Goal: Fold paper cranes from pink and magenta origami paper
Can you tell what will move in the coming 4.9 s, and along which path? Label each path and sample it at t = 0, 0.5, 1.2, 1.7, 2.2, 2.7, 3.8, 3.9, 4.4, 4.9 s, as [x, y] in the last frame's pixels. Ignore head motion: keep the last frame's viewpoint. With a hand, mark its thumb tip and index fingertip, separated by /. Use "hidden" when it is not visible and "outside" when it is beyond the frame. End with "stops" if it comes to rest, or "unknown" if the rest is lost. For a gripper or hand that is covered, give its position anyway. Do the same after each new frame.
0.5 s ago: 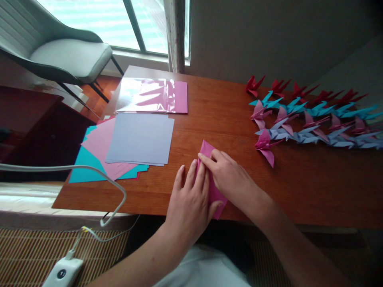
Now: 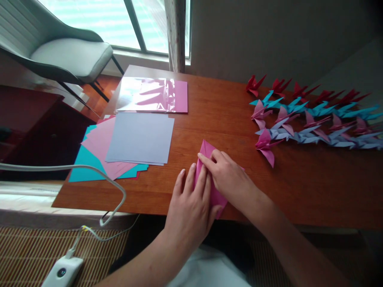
folded magenta origami paper: [213, 179] [213, 179] [213, 179] [213, 180] [213, 179] [212, 179] [201, 194] [201, 194] [204, 185] [205, 185]
left hand: [221, 204]/[211, 173] [221, 204]/[210, 174] [221, 204]/[213, 172] [221, 204]/[211, 175] [220, 205]/[210, 175] [216, 201]/[212, 173] [193, 163]/[191, 149] [192, 163]/[192, 148] [199, 172]/[198, 160] [203, 172]/[202, 156]
right hand: [209, 168]/[198, 154] [207, 175]/[197, 163] [210, 152]/[202, 139] [206, 172]/[198, 162] [207, 175]/[198, 166] [218, 142]/[209, 135] [229, 173]/[227, 170] [230, 172]/[230, 174] [231, 168]/[229, 164] [224, 174]/[218, 167]

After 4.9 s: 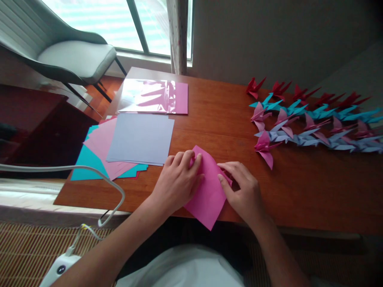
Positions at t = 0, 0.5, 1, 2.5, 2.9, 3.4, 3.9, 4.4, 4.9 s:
left hand: [202, 173]/[202, 157] [196, 165]/[195, 148] [197, 164]/[196, 146] [196, 164]/[196, 145] [196, 165]/[196, 147] [195, 185]/[203, 170] stops
right hand: [222, 175]/[217, 168] [220, 183]/[209, 168] [220, 187]/[208, 174] [211, 192]/[201, 181] [212, 191]/[200, 180] [212, 191]/[201, 180] [209, 184]/[202, 169] [197, 146]/[199, 147] [205, 157]/[205, 156]

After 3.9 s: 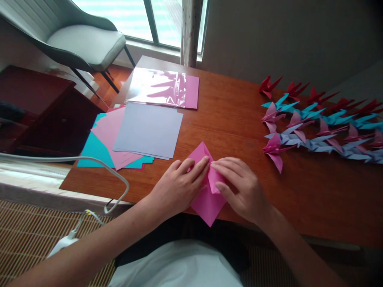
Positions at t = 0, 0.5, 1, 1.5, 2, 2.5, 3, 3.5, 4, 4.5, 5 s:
left hand: [203, 184]/[209, 167] [202, 182]/[210, 165] [202, 182]/[210, 165] [202, 183]/[210, 165] [203, 182]/[209, 165] [203, 182]/[211, 165] [203, 181]/[210, 165] [204, 182]/[210, 164] [200, 181]/[206, 165] [198, 177]/[203, 162] [191, 160]/[194, 146]
right hand: [216, 182]/[209, 166] [205, 142]/[206, 143] [211, 154]/[212, 153] [212, 156]/[215, 157] [201, 138]/[211, 139] [212, 157]/[220, 156] [209, 149]/[217, 151] [209, 135]/[211, 140] [228, 165]/[227, 157] [220, 170]/[210, 163] [215, 176]/[212, 162]

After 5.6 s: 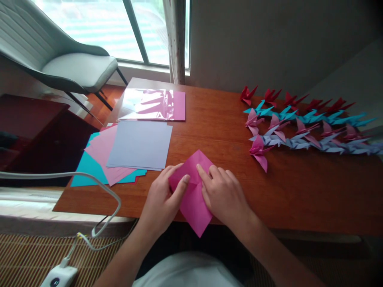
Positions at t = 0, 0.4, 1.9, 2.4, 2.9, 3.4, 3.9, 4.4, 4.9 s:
left hand: [189, 175]/[189, 165] [182, 178]/[178, 164] [211, 208]/[200, 172] [213, 209]/[201, 173] unknown
right hand: [205, 183]/[197, 166] [204, 183]/[198, 166] [209, 175]/[198, 156] [208, 175]/[198, 157] [207, 174]/[199, 154] [206, 172]/[199, 152] stops

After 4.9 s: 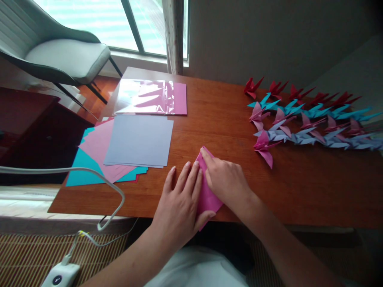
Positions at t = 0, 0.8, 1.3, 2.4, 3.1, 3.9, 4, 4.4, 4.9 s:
left hand: [217, 211]/[205, 171] [216, 210]/[205, 172] [217, 210]/[204, 171] [217, 215]/[204, 177] [216, 218]/[203, 180] stops
right hand: [208, 166]/[202, 148] [208, 165]/[206, 144] [208, 166]/[202, 145] [208, 175]/[197, 159] [205, 180]/[193, 167] [214, 161]/[203, 145] [214, 158]/[203, 143] [218, 163]/[208, 149] [196, 159]/[206, 136]

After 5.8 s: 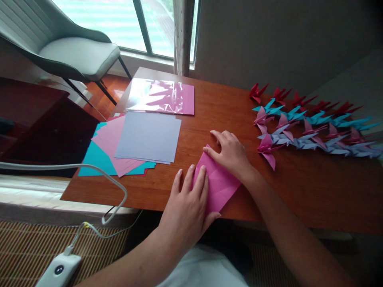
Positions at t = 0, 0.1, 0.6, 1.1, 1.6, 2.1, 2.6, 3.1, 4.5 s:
folded magenta origami paper: [212, 182] [212, 182] [211, 182] [211, 182] [200, 190] [209, 182] [213, 183] [209, 183] [207, 185]
left hand: [224, 212]/[209, 176] [223, 212]/[209, 176] [222, 212]/[209, 175] [213, 199]/[209, 175] [188, 165]/[194, 160] [195, 163]/[196, 146] [200, 170]/[202, 158] [202, 167]/[205, 158] [204, 166]/[203, 146]
right hand: [205, 147]/[211, 132] [203, 153]/[209, 135] [196, 164]/[199, 140] [212, 132]/[210, 126] [213, 162]/[211, 147] [227, 160]/[229, 163] [228, 166]/[231, 168] [228, 176]/[227, 172] [224, 186]/[211, 176]

